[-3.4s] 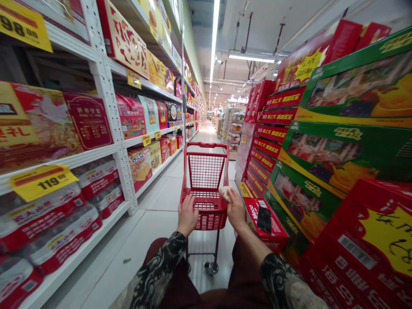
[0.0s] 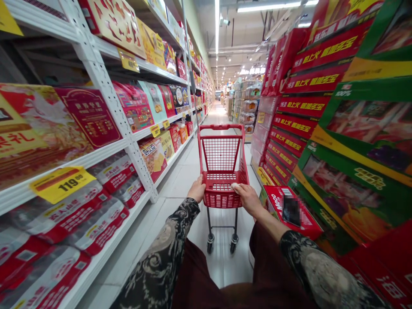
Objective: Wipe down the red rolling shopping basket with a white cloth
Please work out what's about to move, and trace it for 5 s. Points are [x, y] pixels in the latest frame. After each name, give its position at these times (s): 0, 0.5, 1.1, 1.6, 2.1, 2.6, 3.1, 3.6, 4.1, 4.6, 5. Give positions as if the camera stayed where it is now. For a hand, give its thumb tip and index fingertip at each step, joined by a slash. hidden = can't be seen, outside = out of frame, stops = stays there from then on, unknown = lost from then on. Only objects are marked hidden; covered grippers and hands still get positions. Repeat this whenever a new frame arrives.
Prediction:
red rolling shopping basket: [222, 167] [226, 165] [231, 168] stops
white cloth: [236, 186] [233, 185] [217, 203] [220, 200] [215, 201] [239, 187] [233, 201] [215, 193] [221, 190] [225, 198] [233, 204]
left hand: [205, 188]/[206, 189] [198, 195]/[207, 184] [200, 193]/[208, 184] [221, 203]/[221, 204] [220, 202]/[219, 205] [216, 195]/[219, 189] [213, 196]/[220, 184] [208, 194]/[215, 184] [210, 196]/[215, 183] [211, 197]/[216, 184] [211, 199]/[216, 184]
right hand: [239, 192]/[233, 186] [234, 197]/[225, 189] [216, 212]/[209, 210] [226, 207]/[225, 198] [217, 221]/[214, 205] [240, 202]/[231, 197] [234, 212]/[228, 209] [217, 203]/[210, 201] [224, 204]/[217, 202] [229, 211]/[223, 208] [236, 214]/[230, 213]

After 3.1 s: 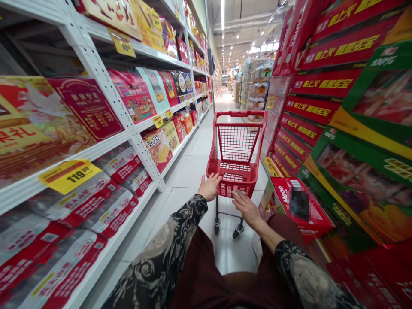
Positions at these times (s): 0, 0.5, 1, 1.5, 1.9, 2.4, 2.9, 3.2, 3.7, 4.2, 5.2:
white cloth: [236, 194] [217, 185] [224, 183] [228, 191] [236, 197] [247, 193] [257, 172] [238, 173] [246, 171] [252, 169] [257, 166]
left hand: [215, 189]/[222, 176] [210, 186]/[218, 176] [212, 188]/[218, 175] [213, 190]/[219, 176] [213, 192]/[219, 177] [212, 191]/[217, 176] [211, 192]/[217, 176] [210, 194]/[217, 177] [223, 191]/[227, 178] [220, 194]/[225, 178] [229, 196]/[234, 178]
right hand: [237, 204]/[231, 202] [219, 196]/[212, 194] [227, 197]/[219, 195] [232, 204]/[226, 201] [239, 207]/[233, 205] [250, 203]/[242, 200] [257, 183]/[250, 174] [236, 184]/[229, 179] [247, 182]/[240, 174] [253, 181]/[245, 171] [256, 176]/[250, 166]

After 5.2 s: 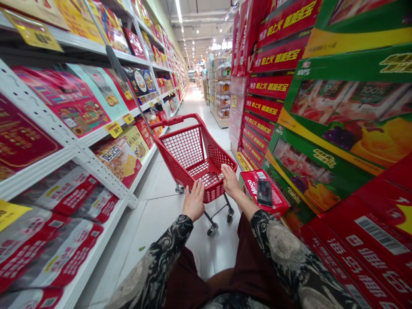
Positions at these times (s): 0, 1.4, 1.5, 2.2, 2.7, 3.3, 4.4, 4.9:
red rolling shopping basket: [196, 161] [190, 163] stops
white cloth: [224, 168] [217, 193] [218, 183] [213, 180] [215, 186] [214, 174] [226, 167] [221, 167]
left hand: [201, 203]/[204, 184] [203, 191]/[207, 174] [203, 190]/[207, 173] [203, 187]/[207, 172] [199, 186]/[203, 171] [194, 182]/[197, 168] [197, 184]/[200, 168] [198, 182]/[202, 169]
right hand: [225, 178]/[218, 169] [223, 201]/[215, 196] [223, 197]/[215, 190] [217, 193]/[209, 187] [221, 196]/[213, 190] [221, 182]/[214, 174] [222, 177]/[219, 170] [220, 179]/[215, 172]

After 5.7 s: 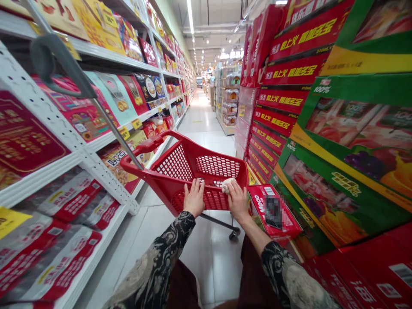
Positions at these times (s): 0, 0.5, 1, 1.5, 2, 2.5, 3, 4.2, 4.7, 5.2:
red rolling shopping basket: [192, 177] [192, 176] [193, 176] [192, 175] [186, 180] stops
white cloth: [228, 185] [226, 189] [225, 189] [205, 184] [176, 180] [150, 178] [186, 184] [222, 186] [214, 188] [225, 187]
left hand: [201, 198]/[203, 181] [229, 193]/[228, 184] [220, 193]/[224, 185] [201, 187]/[205, 185] [169, 186]/[175, 177] [145, 186]/[151, 175] [180, 191]/[185, 181] [215, 196]/[217, 182] [193, 191]/[194, 187] [194, 189]/[195, 187]
right hand: [229, 193]/[225, 182] [235, 198]/[232, 187] [233, 198]/[232, 186] [229, 198]/[227, 186] [216, 194]/[216, 183] [224, 197]/[224, 184] [228, 199]/[227, 183] [218, 189]/[219, 181] [220, 198]/[216, 186] [229, 190]/[226, 186]

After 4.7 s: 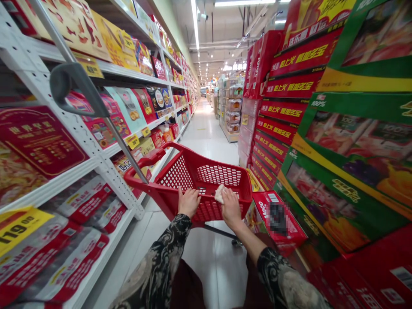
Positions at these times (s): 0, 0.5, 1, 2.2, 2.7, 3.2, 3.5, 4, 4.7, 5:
red rolling shopping basket: [193, 187] [193, 187] [195, 185] [195, 184] [195, 185] [198, 184] [201, 183] stops
white cloth: [220, 194] [230, 193] [232, 190] [231, 191] [220, 190] [231, 184] [214, 185] [207, 185] [199, 184] [178, 182]
left hand: [200, 196]/[201, 193] [201, 195]/[203, 193] [203, 193]/[203, 194] [205, 191]/[205, 190] [201, 198]/[197, 186] [198, 200]/[199, 185] [196, 199]/[197, 184] [188, 198]/[188, 182] [174, 196]/[176, 181] [157, 193]/[162, 179]
right hand: [226, 204]/[222, 192] [235, 197]/[232, 193] [233, 196]/[231, 190] [236, 200]/[231, 187] [228, 203]/[221, 189] [232, 197]/[228, 184] [220, 197]/[214, 184] [213, 199]/[206, 185] [204, 196]/[196, 182] [187, 196]/[177, 184]

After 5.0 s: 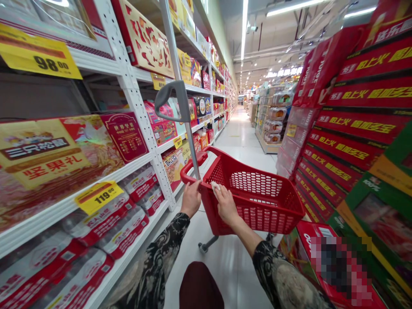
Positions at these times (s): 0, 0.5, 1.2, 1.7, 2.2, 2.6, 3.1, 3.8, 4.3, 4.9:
white cloth: [215, 186] [203, 179] [248, 198] [259, 200] [297, 208] [284, 206] [281, 214] [264, 230] [274, 243] [281, 227]
left hand: [197, 192]/[202, 180] [193, 193]/[197, 176] [215, 201]/[219, 187] [227, 211]/[231, 199] [236, 212]/[240, 196] [241, 214]/[246, 199] [257, 219]/[258, 204] [269, 225]/[268, 228] [272, 235]/[278, 240] [264, 244]/[267, 227]
right hand: [223, 202]/[215, 188] [206, 195]/[200, 182] [255, 214]/[248, 199] [267, 217]/[261, 202] [298, 223]/[294, 206] [290, 223]/[284, 206] [281, 232]/[277, 213] [266, 250]/[264, 231] [280, 251]/[272, 236] [286, 239]/[276, 225]

